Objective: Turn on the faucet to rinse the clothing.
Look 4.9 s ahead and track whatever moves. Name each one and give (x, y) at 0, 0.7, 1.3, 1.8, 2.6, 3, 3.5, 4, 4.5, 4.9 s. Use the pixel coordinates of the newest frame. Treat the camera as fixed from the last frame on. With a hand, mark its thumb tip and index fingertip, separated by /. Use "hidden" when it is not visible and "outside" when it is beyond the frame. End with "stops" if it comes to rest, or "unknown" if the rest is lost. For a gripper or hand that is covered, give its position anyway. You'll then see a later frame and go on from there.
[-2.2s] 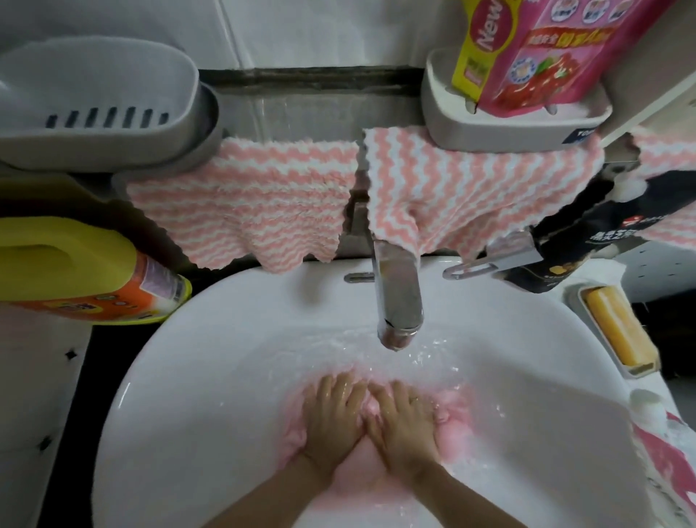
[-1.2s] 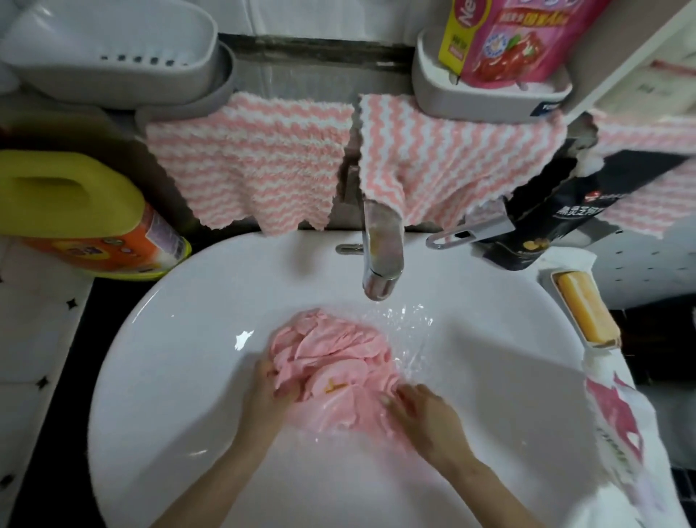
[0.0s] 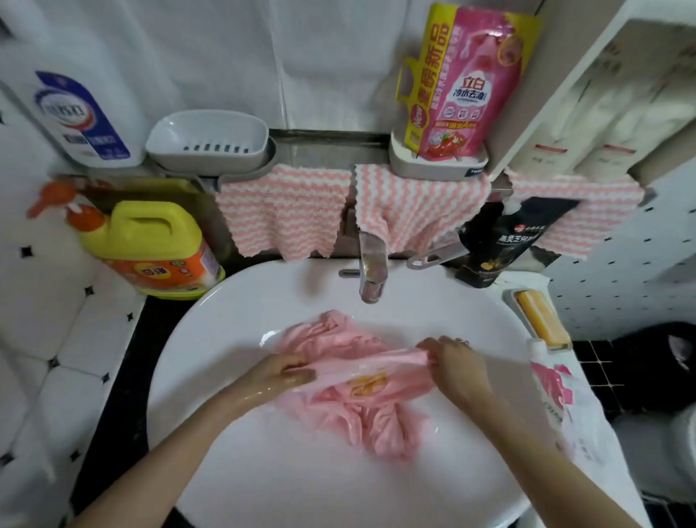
pink garment: (353, 383) (349, 382) (353, 382) (360, 388) (344, 400) (349, 383) (355, 382) (345, 397) (350, 390) (349, 390)
left hand: (321, 379)/(297, 378) (304, 411)/(304, 390) (342, 351)/(343, 328) (321, 392)/(319, 387) (365, 439)/(350, 370) (348, 374)/(341, 365) (362, 357)/(347, 328) (344, 392)/(325, 372) (335, 345)/(326, 334) (329, 426)/(344, 419)
right hand: (433, 356)/(417, 344) (409, 428)/(402, 398) (366, 356)/(363, 339) (409, 373)/(400, 355) (354, 401)/(354, 368) (366, 368)/(364, 370) (377, 337)/(372, 339) (341, 375)/(345, 356) (349, 336)/(349, 347) (381, 428)/(358, 400)

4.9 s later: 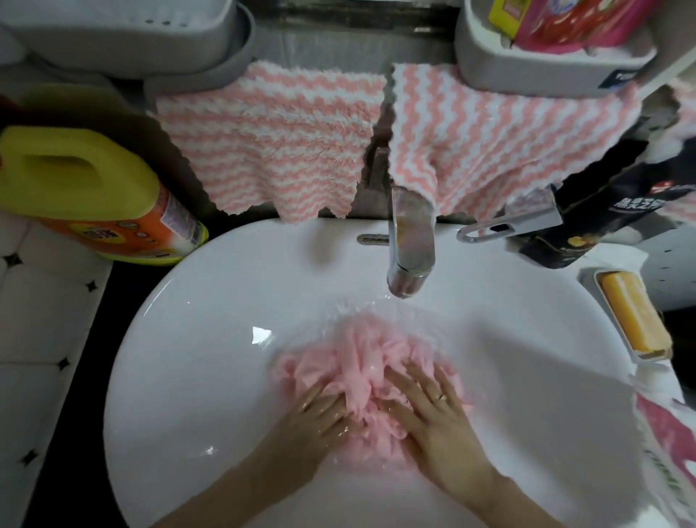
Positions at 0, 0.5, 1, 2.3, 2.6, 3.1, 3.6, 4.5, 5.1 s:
pink garment: (364, 386) (371, 386) (366, 418) (353, 391) (359, 393) (368, 381) (367, 411) (357, 389) (349, 394)
left hand: (338, 430)/(357, 422) (340, 324)/(330, 302) (363, 416)/(359, 364) (333, 366)/(302, 332) (324, 382)/(342, 370) (321, 355)/(304, 325) (371, 410)/(363, 394) (364, 343)/(361, 330) (360, 422)/(348, 365)
right hand: (403, 437)/(375, 401) (448, 342)/(453, 340) (366, 381)/(368, 351) (358, 357)/(372, 302) (395, 372)/(379, 366) (432, 342)/(439, 322) (377, 390)/(371, 374) (365, 323)/(369, 355) (353, 401)/(356, 356)

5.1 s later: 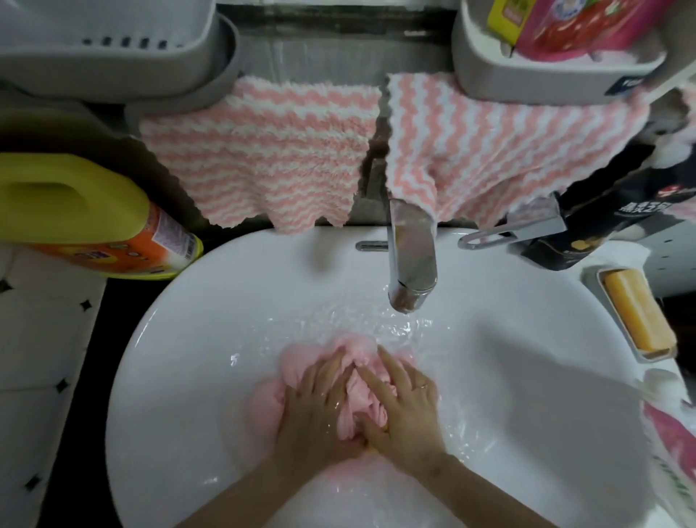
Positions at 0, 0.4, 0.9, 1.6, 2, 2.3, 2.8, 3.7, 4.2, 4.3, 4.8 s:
pink garment: (353, 403) (361, 393) (368, 374) (355, 406) (356, 393) (368, 383) (361, 393) (364, 431) (364, 420) (362, 414) (357, 415)
left hand: (365, 431)/(351, 373) (362, 376)/(364, 377) (378, 364)/(367, 337) (355, 394)/(349, 371) (365, 346)/(353, 362) (376, 368)/(365, 327) (303, 356)/(304, 338) (361, 405)/(351, 366) (369, 344)/(360, 356) (368, 352)/(357, 340) (372, 444)/(345, 374)
right hand: (357, 411)/(359, 365) (360, 380)/(372, 364) (384, 338)/(376, 332) (354, 395)/(362, 368) (374, 341)/(370, 368) (386, 349)/(379, 344) (434, 376)/(432, 346) (361, 390)/(368, 363) (369, 337)/(374, 361) (371, 328)/(372, 353) (341, 411)/(350, 369)

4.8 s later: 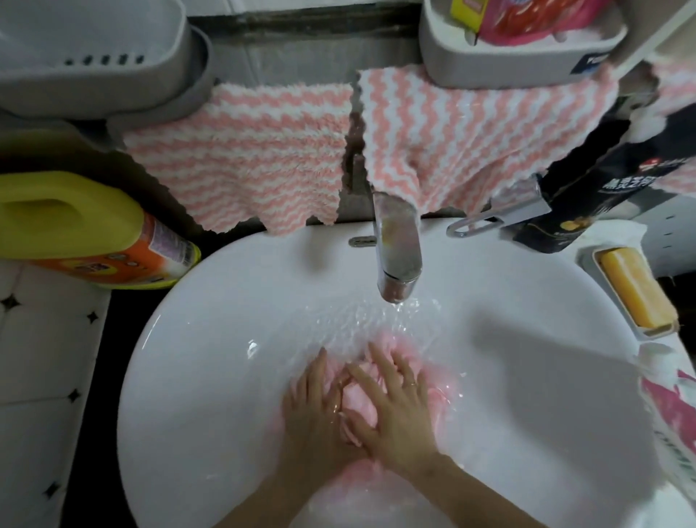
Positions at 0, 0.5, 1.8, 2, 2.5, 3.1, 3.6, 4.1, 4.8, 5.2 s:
pink garment: (361, 408) (360, 406) (366, 404) (364, 393) (358, 387) (371, 381) (367, 411) (359, 400) (361, 406) (367, 398)
left hand: (377, 436)/(347, 369) (356, 378)/(345, 363) (355, 355)/(348, 350) (358, 344)/(349, 348) (363, 412)/(347, 362) (345, 352)/(319, 308) (380, 365)/(359, 337) (370, 325)/(364, 316) (309, 446)/(304, 434) (247, 441)/(264, 413)
right hand: (344, 405)/(352, 364) (363, 341)/(373, 352) (362, 351)/(372, 349) (363, 339)/(372, 350) (371, 380)/(372, 360) (421, 333)/(434, 308) (364, 350)/(369, 335) (368, 323)/(368, 335) (425, 387)/(410, 364) (440, 421)/(428, 381)

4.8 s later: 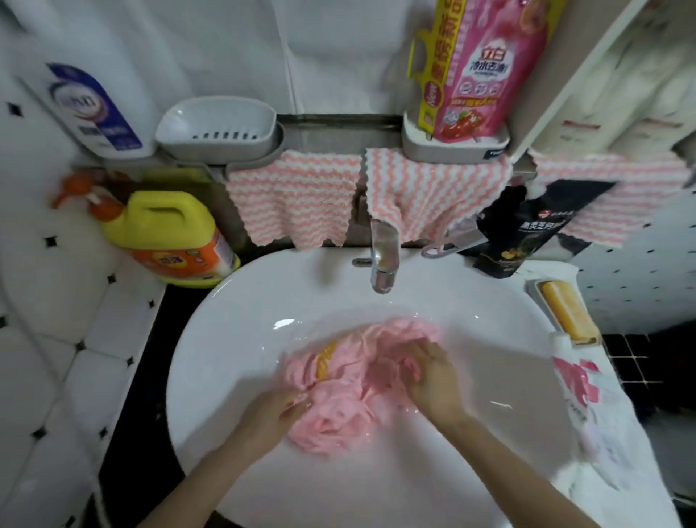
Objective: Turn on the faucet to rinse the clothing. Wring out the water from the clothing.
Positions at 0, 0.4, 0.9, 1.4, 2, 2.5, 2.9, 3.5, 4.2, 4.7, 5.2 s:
pink garment: (353, 381) (358, 385) (355, 379) (349, 375) (361, 390) (342, 365) (344, 371) (342, 334) (334, 235) (337, 228) (368, 178)
left hand: (313, 400)/(306, 406) (260, 409)/(276, 388) (338, 478)/(343, 443) (328, 381)/(339, 346) (354, 373)/(340, 361) (266, 265)/(271, 256) (245, 287)/(250, 295) (366, 38)/outside (333, 127)/(328, 101) (370, 19)/outside (404, 226)/(387, 157)
right hand: (403, 368)/(393, 354) (416, 411)/(409, 378) (431, 386)/(433, 392) (432, 373)/(422, 362) (399, 326)/(409, 335) (429, 293)/(444, 297) (478, 285)/(464, 278) (377, 88)/(384, 75) outside (348, 75)/(362, 6) outside

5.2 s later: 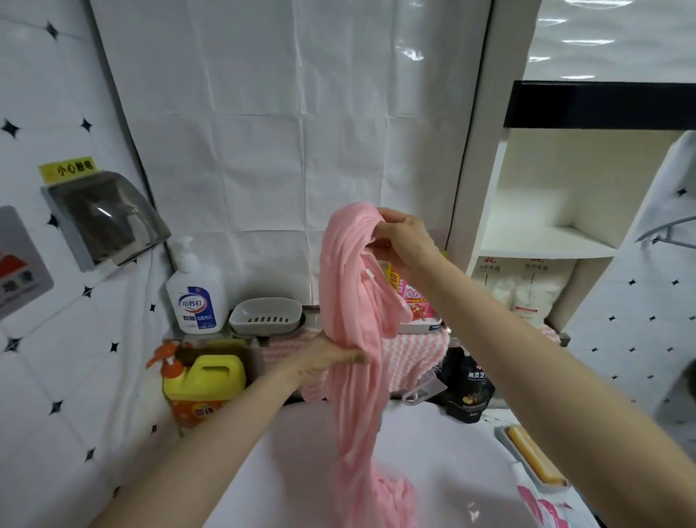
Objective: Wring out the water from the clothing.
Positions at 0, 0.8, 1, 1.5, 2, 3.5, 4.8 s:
pink garment: (359, 343) (332, 352) (322, 381) (334, 390) (342, 342) (333, 348) (361, 353)
left hand: (376, 363)/(368, 332) (337, 327)/(331, 283) (336, 326)/(344, 279) (340, 310)/(323, 250) (376, 368)/(356, 339) (343, 393)/(325, 343) (372, 340)/(358, 313)
right hand: (370, 242)/(356, 225) (431, 320)/(414, 301) (393, 347)/(392, 279) (326, 323)/(339, 270) (344, 257)/(337, 258) (349, 291)/(355, 280) (324, 317)/(334, 265)

